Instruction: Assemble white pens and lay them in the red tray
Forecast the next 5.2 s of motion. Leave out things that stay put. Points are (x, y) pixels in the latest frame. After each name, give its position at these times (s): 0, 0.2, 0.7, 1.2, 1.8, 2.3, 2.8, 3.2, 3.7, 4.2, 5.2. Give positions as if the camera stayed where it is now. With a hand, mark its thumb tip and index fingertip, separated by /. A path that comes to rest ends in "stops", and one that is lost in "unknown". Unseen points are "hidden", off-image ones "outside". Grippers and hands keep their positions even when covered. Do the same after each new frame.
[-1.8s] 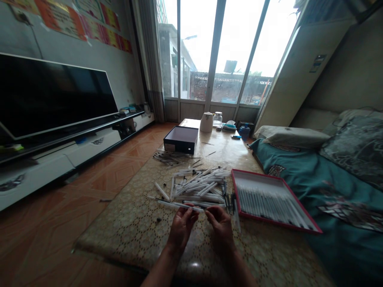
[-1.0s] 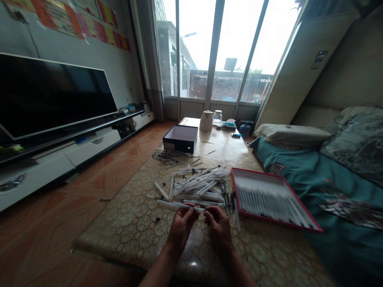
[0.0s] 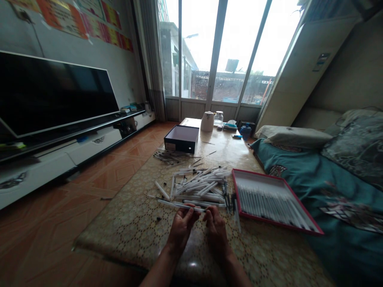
white pen: (194, 209) (195, 209) (195, 209) (195, 209) (195, 209) (195, 210) (196, 210) (201, 203) (206, 203) (204, 201) (200, 216)
left hand: (193, 210)/(193, 207) (194, 210)/(194, 208) (194, 210)/(193, 208) (194, 210)/(193, 207) (194, 210)/(194, 208) (194, 210)/(194, 208) (200, 214)/(200, 210) (180, 192)/(181, 190) (168, 183)/(169, 185) (189, 207)/(186, 206) (192, 216)/(195, 213)
right hand: (208, 212)/(205, 218) (208, 212)/(205, 220) (209, 212)/(205, 219) (208, 212)/(205, 217) (209, 211)/(205, 221) (208, 212)/(205, 221) (203, 217)/(200, 206) (209, 214)/(205, 209) (209, 215)/(207, 207) (209, 209)/(204, 210) (208, 223)/(207, 223)

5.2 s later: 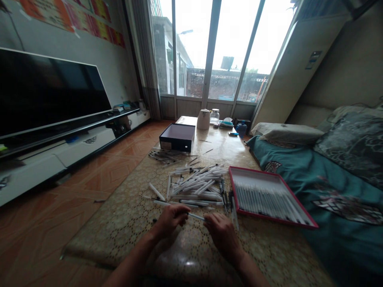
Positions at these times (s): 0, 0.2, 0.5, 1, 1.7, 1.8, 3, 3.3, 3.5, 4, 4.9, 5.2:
white pen: (197, 216) (197, 217) (199, 220) (201, 223) (206, 211) (207, 209) (208, 206) (207, 208) (200, 216) (204, 212) (197, 219) (195, 224)
translucent pen cap: hidden hidden hidden hidden hidden hidden hidden (180, 189) (186, 208) (182, 194) (186, 214) (187, 219)
left hand: (189, 217)/(192, 214) (186, 217)/(190, 220) (184, 220)/(188, 227) (187, 221)/(191, 227) (180, 199)/(180, 196) (177, 190)/(177, 186) (186, 176)/(185, 177) (183, 188)/(182, 188) (186, 205)/(184, 202) (183, 196)/(183, 196) (189, 211)/(189, 211) (189, 220)/(191, 221)
right hand: (206, 223)/(205, 223) (206, 224)/(206, 225) (207, 224)/(209, 228) (208, 224)/(209, 235) (212, 218)/(211, 225) (212, 216)/(210, 221) (213, 213)/(210, 219) (212, 218)/(208, 221) (207, 225)/(206, 228) (210, 221)/(209, 225) (206, 228)/(204, 230) (204, 232)/(205, 234)

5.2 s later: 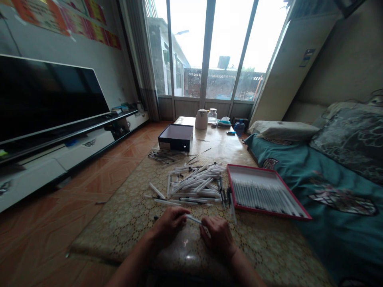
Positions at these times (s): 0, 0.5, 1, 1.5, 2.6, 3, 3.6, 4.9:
white pen: (194, 219) (192, 219) (196, 219) (258, 187) hidden hidden hidden hidden
white pen: hidden hidden hidden hidden (184, 203) (186, 205) (168, 205) (171, 203)
left hand: (188, 216)/(191, 217) (183, 221)/(183, 225) (187, 219)/(190, 222) (185, 204)/(185, 198) (185, 209)/(189, 207) (183, 209)/(188, 205) (184, 204)/(187, 202) (173, 203)/(173, 204)
right hand: (203, 226)/(204, 229) (202, 220)/(203, 223) (204, 220)/(206, 226) (258, 191)/(258, 193) (218, 209)/(215, 211) (218, 209)/(215, 212) (216, 210)/(210, 204) (221, 210)/(220, 210)

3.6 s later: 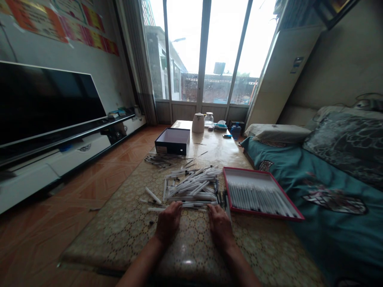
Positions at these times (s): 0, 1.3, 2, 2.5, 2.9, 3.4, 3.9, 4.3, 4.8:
white pen: (165, 210) (167, 208) (166, 208) (168, 208) (177, 206) (177, 206) (165, 208) (174, 207) (176, 208)
left hand: (180, 208)/(183, 206) (169, 208)/(169, 209) (170, 208)/(169, 209) (172, 208)/(170, 207) (179, 207)/(176, 205) (169, 209)/(169, 208) (166, 209)/(166, 206) (170, 208)/(168, 206) (177, 208)/(176, 206)
right hand: (212, 213)/(207, 207) (217, 213)/(215, 213) (215, 210)/(214, 210) (213, 211)/(211, 211) (211, 214)/(209, 215) (196, 204)/(193, 206) (184, 200)/(181, 202) (191, 202)/(190, 203) (192, 214)/(194, 212)

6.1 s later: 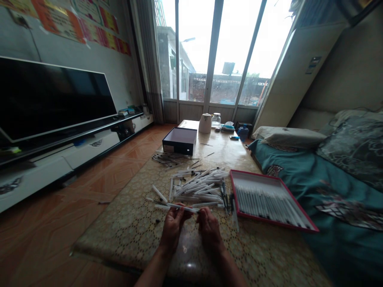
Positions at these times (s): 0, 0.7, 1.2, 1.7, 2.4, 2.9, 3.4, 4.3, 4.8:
white pen: (183, 207) (184, 208) (184, 209) (184, 209) (184, 209) (197, 201) (198, 205) (198, 206) (198, 214)
left hand: (184, 208)/(183, 207) (185, 209)/(184, 208) (184, 209)/(183, 207) (185, 209)/(184, 208) (189, 211)/(188, 209) (181, 199)/(179, 194) (183, 181)/(182, 180) (181, 206)/(179, 204) (187, 214)/(189, 212)
right hand: (202, 211)/(198, 219) (202, 211)/(198, 221) (201, 212)/(199, 217) (200, 212)/(198, 221) (201, 213)/(197, 207) (203, 211)/(199, 209) (204, 215)/(200, 213) (205, 214)/(201, 212) (208, 221)/(204, 218)

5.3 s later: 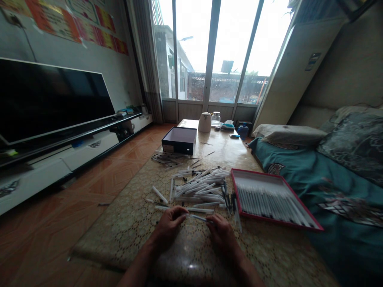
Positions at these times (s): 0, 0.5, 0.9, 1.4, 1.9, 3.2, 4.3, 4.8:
white pen: (199, 218) (199, 220) (201, 223) (201, 220) (273, 192) hidden hidden hidden
white pen barrel: (200, 210) (200, 210) (200, 210) (200, 210) (200, 210) (200, 209) (185, 211) (172, 208)
left hand: (187, 215)/(189, 214) (190, 220)/(195, 219) (189, 227)/(190, 231) (189, 222)/(196, 222) (192, 211)/(194, 208) (194, 211)/(198, 214) (186, 205)/(177, 196) (170, 203)/(172, 206)
right hand: (210, 223)/(205, 223) (209, 225)/(207, 227) (211, 226)/(210, 230) (209, 222)/(210, 230) (274, 197)/(274, 198) (233, 214)/(230, 212) (212, 212)/(207, 214) (219, 220)/(214, 217)

